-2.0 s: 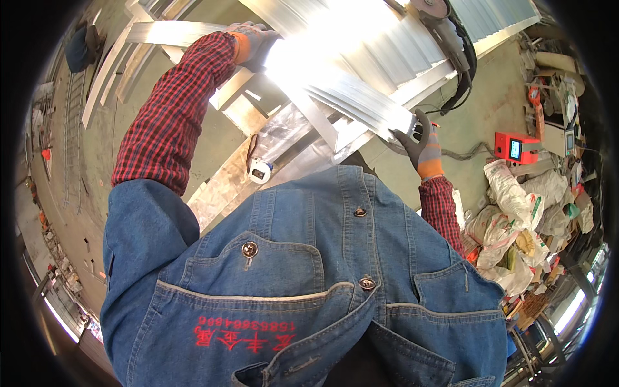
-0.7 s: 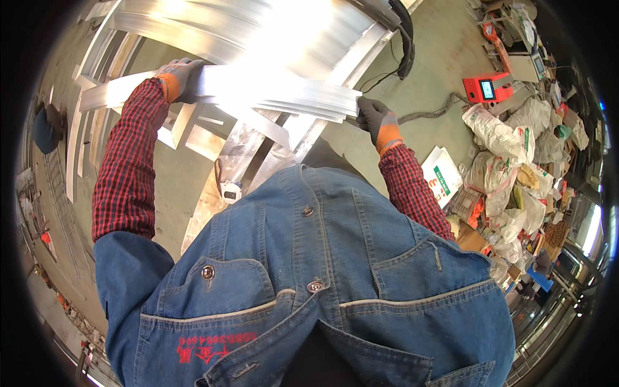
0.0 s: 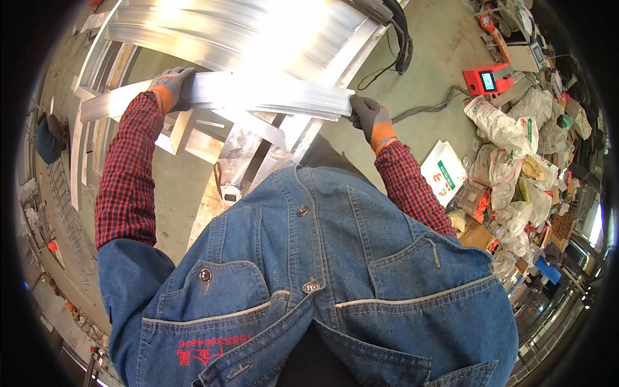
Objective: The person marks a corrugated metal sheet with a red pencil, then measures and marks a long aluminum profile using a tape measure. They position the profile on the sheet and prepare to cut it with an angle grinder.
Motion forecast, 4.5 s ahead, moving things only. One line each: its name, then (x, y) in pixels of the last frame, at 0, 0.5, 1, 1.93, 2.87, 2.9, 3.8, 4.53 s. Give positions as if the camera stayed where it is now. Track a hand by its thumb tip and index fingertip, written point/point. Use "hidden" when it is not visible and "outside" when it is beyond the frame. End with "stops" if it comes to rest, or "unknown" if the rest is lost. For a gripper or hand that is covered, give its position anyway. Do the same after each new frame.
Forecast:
curved aluminum profile (template): (221, 89) (216, 89) (210, 115) (131, 125) (160, 151) (164, 148) (194, 107) (212, 89)
long aluminum profile: (232, 105) (223, 102) (217, 91) (190, 93) (202, 116) (202, 114) (223, 94) (223, 94)
red pencil: hidden (382, 95) (371, 121) hidden hidden hidden (322, 47) (329, 65)
left hand: (184, 107)/(192, 70) (179, 105)/(181, 77) (171, 125)/(182, 99) (131, 180)/(115, 169) (193, 228)/(183, 227) (195, 228)/(184, 225) (178, 169)/(163, 141) (198, 132)/(186, 115)
right hand: (351, 96)/(348, 106) (357, 99)/(354, 102) (353, 128)/(357, 119) (253, 114)/(250, 78) (263, 75)/(238, 59) (261, 71)/(236, 55) (294, 60)/(297, 59) (302, 77)/(307, 71)

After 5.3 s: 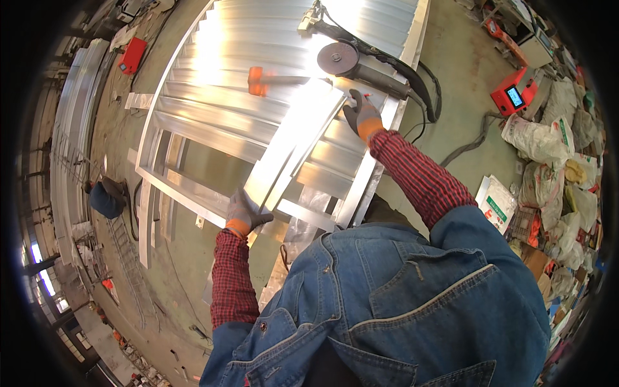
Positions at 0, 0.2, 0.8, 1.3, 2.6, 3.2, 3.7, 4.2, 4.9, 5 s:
curved aluminum profile (template): (268, 172) (271, 177) (282, 190) (281, 192) (277, 196) (275, 198) (276, 197) stops
long aluminum profile: (283, 181) (284, 188) (293, 202) (293, 204) stops
left hand: (268, 214)/(240, 184) (271, 220)/(246, 188) (270, 228)/(251, 193) (268, 224)/(252, 198) (270, 231)/(249, 193) (264, 227)/(250, 201) stops
right hand: (344, 106)/(351, 93) (345, 102)/(348, 92) (377, 114)/(377, 112) (377, 117)/(372, 116) (376, 118)/(378, 121) (383, 126)/(385, 126) stops

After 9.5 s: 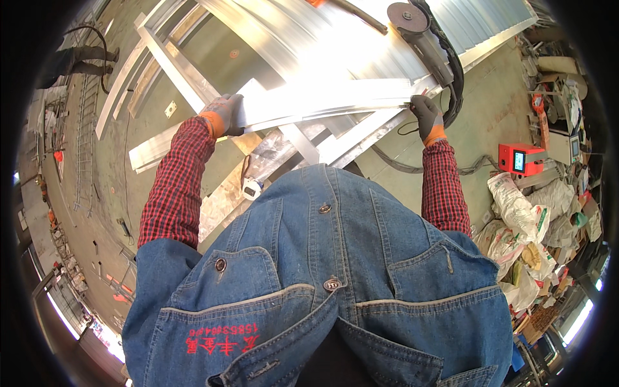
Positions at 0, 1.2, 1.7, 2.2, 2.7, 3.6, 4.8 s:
curved aluminum profile (template): (269, 104) (257, 110) (255, 111) (259, 108) (270, 105) (275, 104) (206, 90)
red pencil: (425, 92) hidden hidden hidden hidden (417, 103) (420, 116)
left hand: (240, 131)/(240, 98) (243, 131)/(243, 95) (243, 133)/(243, 96) (241, 130)/(242, 98) (238, 133)/(240, 98) (238, 133)/(238, 96) (197, 123)/(179, 91)
right hand: (415, 98)/(410, 99) (316, 121)/(310, 113) (310, 120)/(308, 115) (312, 125)/(311, 119) (356, 109)/(356, 104) (424, 104)/(426, 103) (413, 109)/(415, 111)

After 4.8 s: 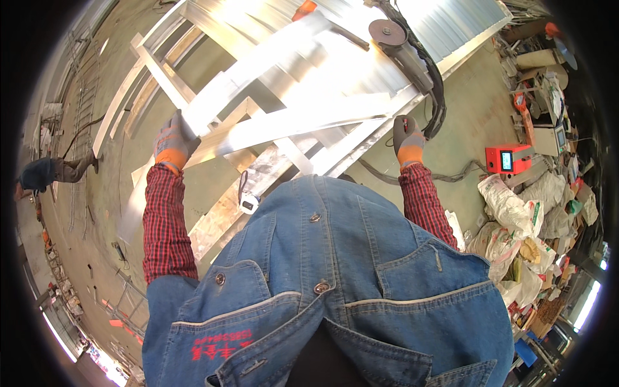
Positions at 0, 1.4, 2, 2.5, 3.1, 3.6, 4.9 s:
curved aluminum profile (template): (208, 104) (224, 44) (214, 49) (232, 42) stops
long aluminum profile: (266, 128) (266, 128) (266, 128) (266, 128) (266, 128) (266, 128) (259, 113)
red pencil: (404, 124) (374, 126) (378, 111) (269, 153) (262, 193) (264, 194) hidden
white tape measure: (249, 203) (249, 203) (249, 203) (249, 203) (261, 207) (260, 204) hidden
left hand: (195, 139)/(179, 109) (215, 66)/(205, 40) (223, 68)/(211, 48) (261, 208)/(235, 194) (273, 210)/(253, 201) (275, 205)/(252, 199) (224, 124)/(226, 127)
right hand: (397, 118)/(400, 120) (370, 139)/(370, 139) (372, 126)/(368, 125) (299, 168)/(279, 159) (290, 199)/(276, 193) (292, 201)/(279, 191) (377, 137)/(368, 104)

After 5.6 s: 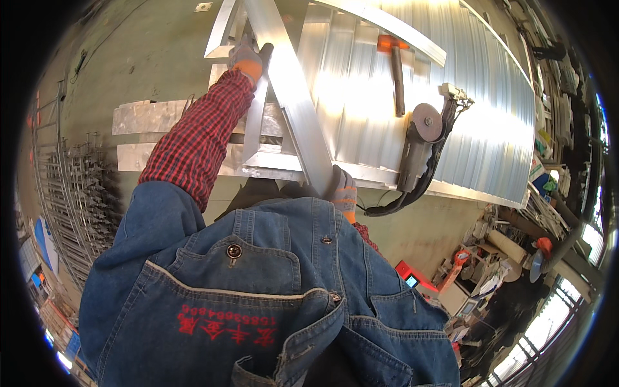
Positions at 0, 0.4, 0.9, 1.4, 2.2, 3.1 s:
angle grinder: (417, 147) (417, 147) (421, 138) (391, 218) (379, 231) (399, 233)
left hand: (268, 46)/(248, 34) (272, 54)/(248, 39) (254, 159)/(246, 147) (364, 257)/(358, 224) (348, 251)/(342, 236) (272, 94)/(253, 78)
right hand: (309, 190)/(336, 165) (333, 185)/(357, 170) (415, 143)/(416, 138) (391, 200)/(389, 193) (387, 216)/(378, 215) (398, 230)/(397, 226)

